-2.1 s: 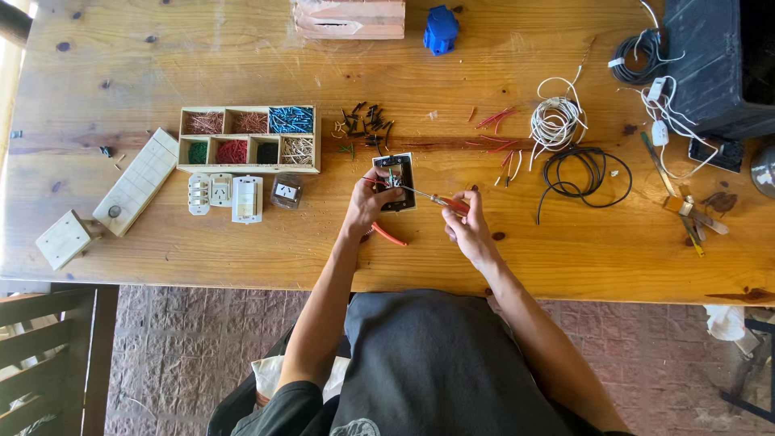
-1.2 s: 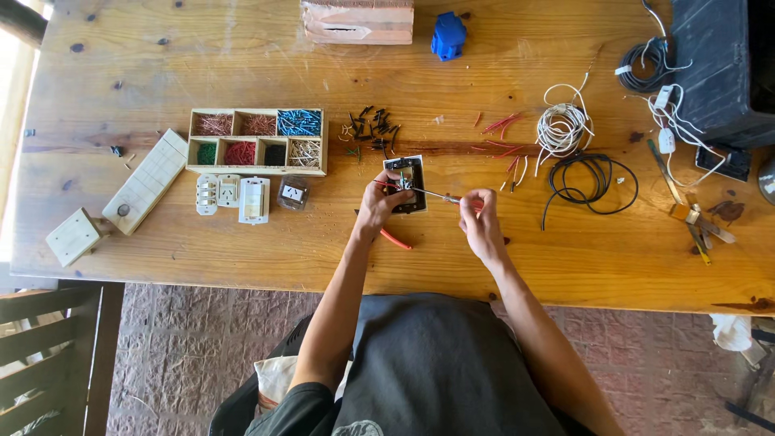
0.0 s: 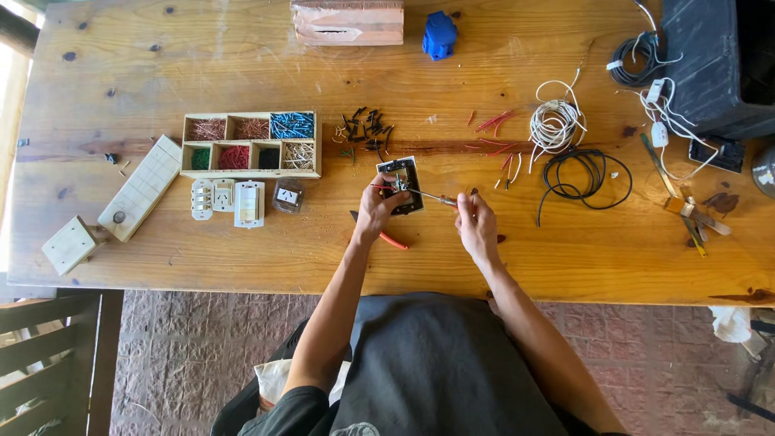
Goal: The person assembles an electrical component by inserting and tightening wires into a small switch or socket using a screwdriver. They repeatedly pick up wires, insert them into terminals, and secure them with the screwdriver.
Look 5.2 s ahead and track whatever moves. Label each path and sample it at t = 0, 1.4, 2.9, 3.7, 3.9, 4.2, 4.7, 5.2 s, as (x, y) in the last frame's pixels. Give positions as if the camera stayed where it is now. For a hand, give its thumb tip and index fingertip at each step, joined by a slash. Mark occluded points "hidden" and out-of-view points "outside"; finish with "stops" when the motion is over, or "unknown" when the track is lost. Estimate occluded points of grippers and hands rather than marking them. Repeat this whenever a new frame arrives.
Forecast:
black and white switch plate: (400, 185) (401, 188) (397, 192) (402, 198) (402, 200) (403, 197) (398, 200) (406, 203)
red-handled screwdriver: (444, 200) (443, 203) (440, 204) (442, 207) (443, 209) (446, 209) (447, 211) (462, 200)
left hand: (416, 195)/(406, 182) (416, 197)/(408, 184) (412, 199)/(402, 187) (414, 204)/(404, 192) (415, 206)/(404, 193) (417, 203)/(408, 190) (409, 205)/(400, 192) (410, 211)/(390, 180)
right hand: (460, 196)/(458, 210) (461, 200)/(456, 215) (457, 200)/(456, 215) (457, 210)/(459, 217) (459, 207)/(458, 216) (458, 211)/(457, 212) (459, 209)/(455, 218) (467, 214)/(474, 204)

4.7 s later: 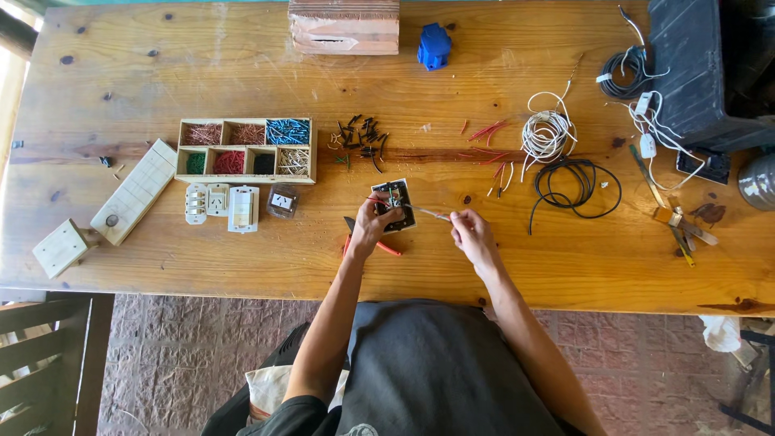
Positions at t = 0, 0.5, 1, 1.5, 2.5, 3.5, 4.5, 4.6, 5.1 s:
black and white switch plate: (392, 205) (400, 208) (410, 220) (404, 234) (320, 216) (305, 215) (306, 190) stops
red-handled screwdriver: (441, 217) (456, 206) (455, 210) (495, 193) stops
small clear-cased socket: (282, 202) (282, 202) (282, 202) (282, 202) (241, 202) (192, 228) (229, 239) (240, 235) (360, 219)
left hand: (403, 210)/(395, 197) (404, 216)/(385, 185) (406, 226)/(409, 200) (396, 231)/(396, 209) (263, 212)/(259, 200) (204, 215)/(211, 208) (242, 231)/(251, 218) (254, 228)/(261, 214) (358, 213)/(364, 202)
right hand: (452, 214)/(449, 223) (461, 220)/(467, 210) (463, 225)/(468, 214) (426, 221)/(421, 217) (314, 239)/(320, 226) (302, 231)/(314, 218) (297, 221)/(304, 218) (296, 217)/(302, 218) (381, 214)/(383, 212)

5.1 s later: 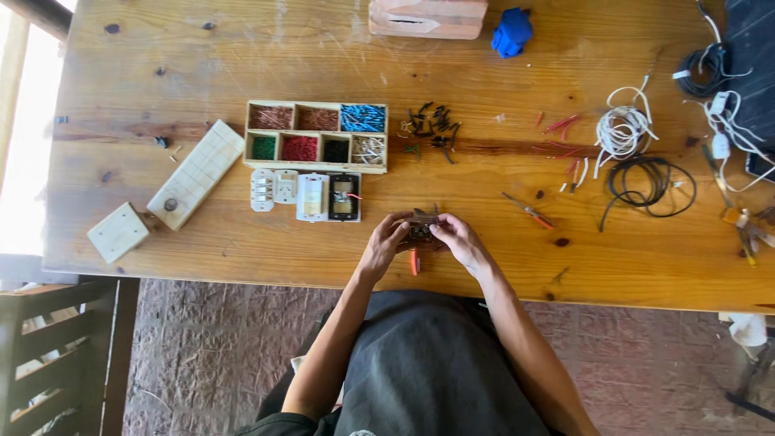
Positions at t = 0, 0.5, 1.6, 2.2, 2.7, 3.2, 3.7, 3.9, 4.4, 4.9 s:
small clear-cased socket: (420, 230) (486, 223) (483, 204) (505, 224) stops
short red wire: hidden hidden hidden hidden hidden (560, 144) (556, 169) (557, 184) (549, 192) (552, 196)
left hand: (407, 223)/(411, 212) (497, 234)/(493, 209) (494, 211)/(494, 194) (531, 176)/(532, 173) (533, 178)/(534, 177) (533, 179)/(533, 178) (548, 164)/(549, 160) (558, 169)/(555, 169) (546, 184)/(539, 184) (539, 195)/(538, 194)
right hand: (430, 224)/(429, 221) (504, 223)/(509, 215) (517, 210)/(516, 206) (548, 190)/(545, 188) (566, 157)/(564, 149) (565, 148)/(564, 148) (564, 173)/(555, 172) (566, 186)/(559, 185) (557, 202)/(556, 195) (570, 194)/(566, 199)

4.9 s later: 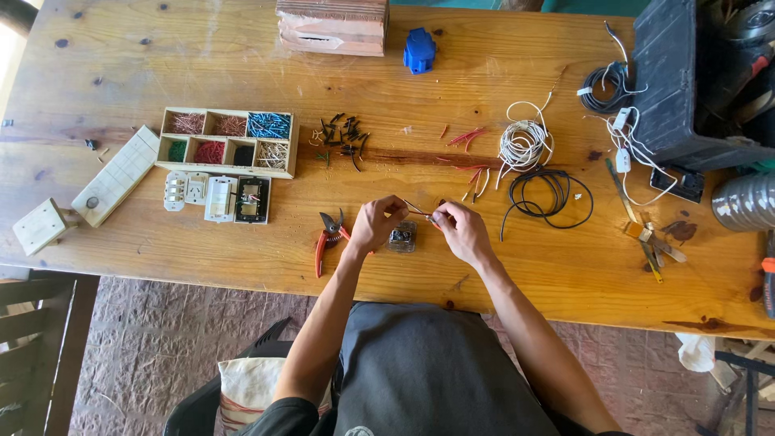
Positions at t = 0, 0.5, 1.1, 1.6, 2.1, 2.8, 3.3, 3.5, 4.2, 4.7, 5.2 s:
short red wire: (419, 213) (420, 216) (421, 217) (420, 218) (422, 222) (382, 220) (374, 218) (397, 221) (434, 227) (429, 212) (421, 210)
left hand: (405, 211)/(406, 210) (406, 214)/(407, 215) (406, 217)/(407, 214) (413, 220)/(408, 220) (413, 222)/(409, 226) (373, 222)/(373, 219) (367, 219)/(365, 216) (385, 227)/(383, 223) (403, 242)/(400, 224) (403, 235)/(403, 215) (404, 236)/(404, 218)
right hand: (435, 212)/(435, 217) (440, 208)/(438, 231) (439, 208)/(436, 235) (427, 222)/(429, 212) (433, 216)/(437, 223) (384, 222)/(387, 221) (377, 221)/(381, 221) (392, 222)/(392, 219) (432, 227)/(426, 231) (420, 218)/(419, 213) (417, 210)/(421, 206)

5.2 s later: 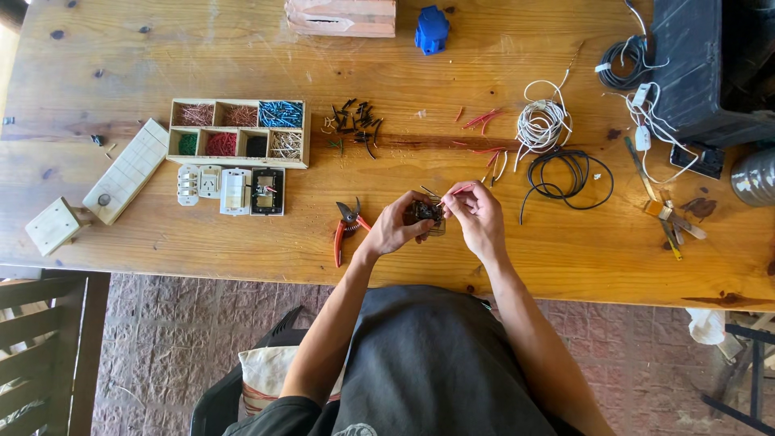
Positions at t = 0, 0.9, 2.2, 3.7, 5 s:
red-handled screwdriver: (434, 195) (434, 195) (450, 205) stops
small clear-cased socket: (426, 217) (424, 217) (416, 203) (405, 211) (408, 213)
short red wire: (451, 196) (440, 200) (418, 207) (401, 223) (398, 226)
left hand: (433, 224)/(431, 205) (432, 224)/(427, 204) (420, 205)/(420, 195) (406, 211)/(409, 204) (409, 214)/(411, 204)
right hand: (446, 196)/(450, 193) (436, 206)/(435, 198) (446, 205)/(444, 185) (468, 209)/(464, 200) (459, 198)/(461, 206)

